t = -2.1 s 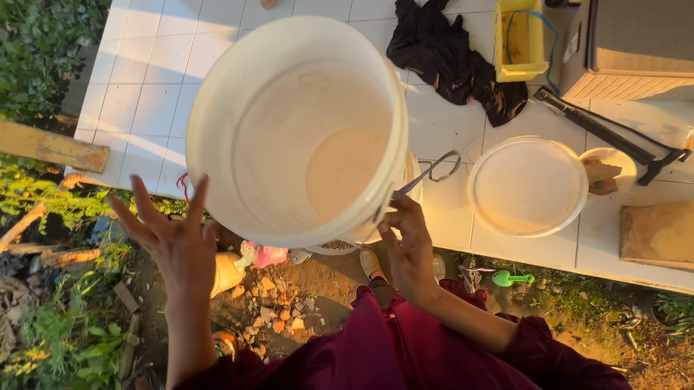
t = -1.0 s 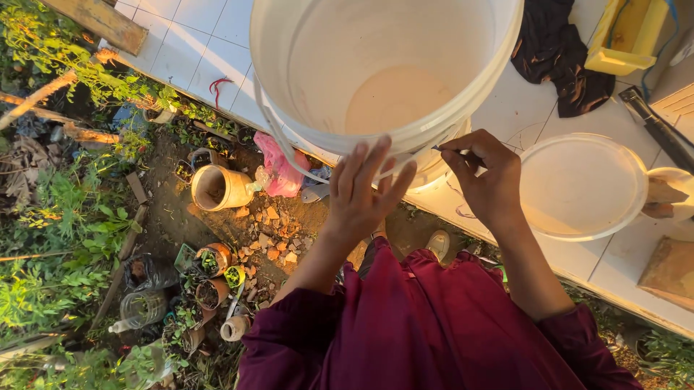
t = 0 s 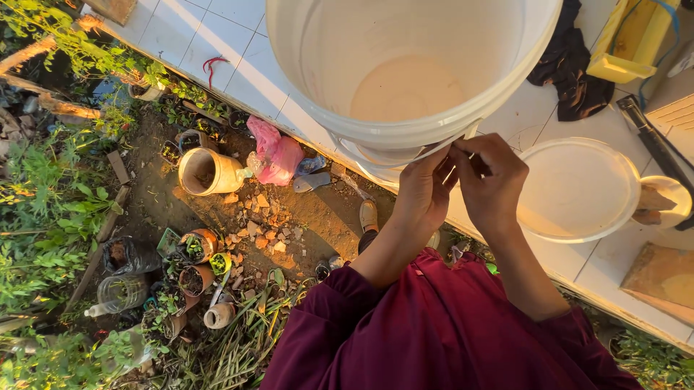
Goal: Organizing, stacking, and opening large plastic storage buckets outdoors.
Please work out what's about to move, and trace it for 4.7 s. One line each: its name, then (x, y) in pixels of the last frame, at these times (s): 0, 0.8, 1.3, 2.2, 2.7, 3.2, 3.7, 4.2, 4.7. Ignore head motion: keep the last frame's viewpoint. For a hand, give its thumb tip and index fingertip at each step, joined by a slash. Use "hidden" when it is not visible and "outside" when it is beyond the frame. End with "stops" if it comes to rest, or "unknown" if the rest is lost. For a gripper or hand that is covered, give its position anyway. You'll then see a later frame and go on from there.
large white plastic bucket: (410, 52) (400, 57) (407, 55) (414, 55) (434, 55) (441, 49) (443, 38) (448, 39) (446, 44)
thin purple-grey string: (455, 163) (459, 175) (454, 169) (472, 139) (510, 126) (555, 110) (532, 123) (514, 144) (488, 174)
left hand: (441, 144)/(442, 137) (437, 147)/(436, 140) (433, 150)/(435, 140) (440, 146)/(439, 145) (461, 155)/(463, 160) (495, 167)/(505, 148) (511, 135)/(510, 120) (486, 140)/(541, 94) (494, 152)/(540, 117)
right hand: (457, 149)/(457, 145) (455, 135)/(455, 140) (454, 135)/(453, 140) (460, 140)/(455, 141) (480, 145)/(480, 143) (491, 144)/(501, 140) (513, 139)/(511, 134) (500, 137)/(498, 130) (501, 136)/(504, 135)

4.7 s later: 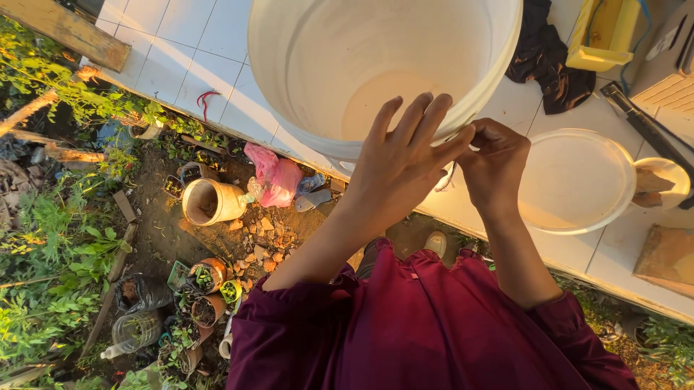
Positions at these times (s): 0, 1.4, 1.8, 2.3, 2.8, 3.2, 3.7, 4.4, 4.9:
large white plastic bucket: (383, 61) (385, 62) (389, 64) (373, 55) (369, 52) (372, 54) (367, 54) (364, 55) (371, 53)
thin purple-grey string: (449, 175) hidden hidden (445, 189) (510, 107) (504, 97) (506, 108) (512, 79) (480, 121)
left hand: (442, 156)/(472, 120) (456, 142)/(460, 140) (451, 148)/(447, 147) (443, 123)/(432, 117) (434, 136)/(428, 128) (438, 138)/(438, 126) (439, 137)/(434, 124) (434, 160)/(439, 136) (443, 183)/(456, 161)
right hand: (455, 138)/(457, 137) (460, 149)/(465, 149) (463, 151)/(471, 154) (448, 155)/(452, 150) (443, 141)/(441, 135) (442, 142)/(444, 140) (445, 148)/(447, 147) (441, 146)/(450, 134) (448, 148)/(443, 146)

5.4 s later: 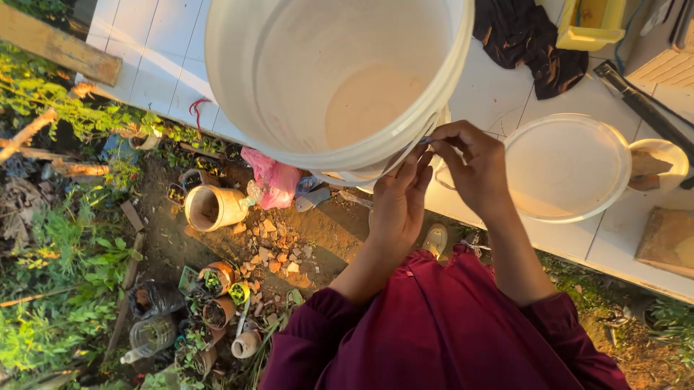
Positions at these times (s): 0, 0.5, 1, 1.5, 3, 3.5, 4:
large white plastic bucket: (339, 67) (339, 77) (341, 78) (348, 79) (359, 70) stops
thin purple-grey string: (433, 149) (431, 162) (429, 150) (437, 166) (445, 175) (434, 173) (436, 157)
left hand: (412, 161)/(412, 142) (413, 151)/(410, 138) (423, 154)/(413, 138) (427, 154)/(418, 140) (434, 157)/(427, 141) (421, 151)/(421, 144) (423, 151)/(419, 145)
right hand: (435, 147)/(436, 140) (433, 144)/(430, 137) (436, 146)/(435, 134) (438, 145)/(442, 140) (447, 149)/(443, 145) (443, 143)/(443, 145) (450, 145)/(453, 150)

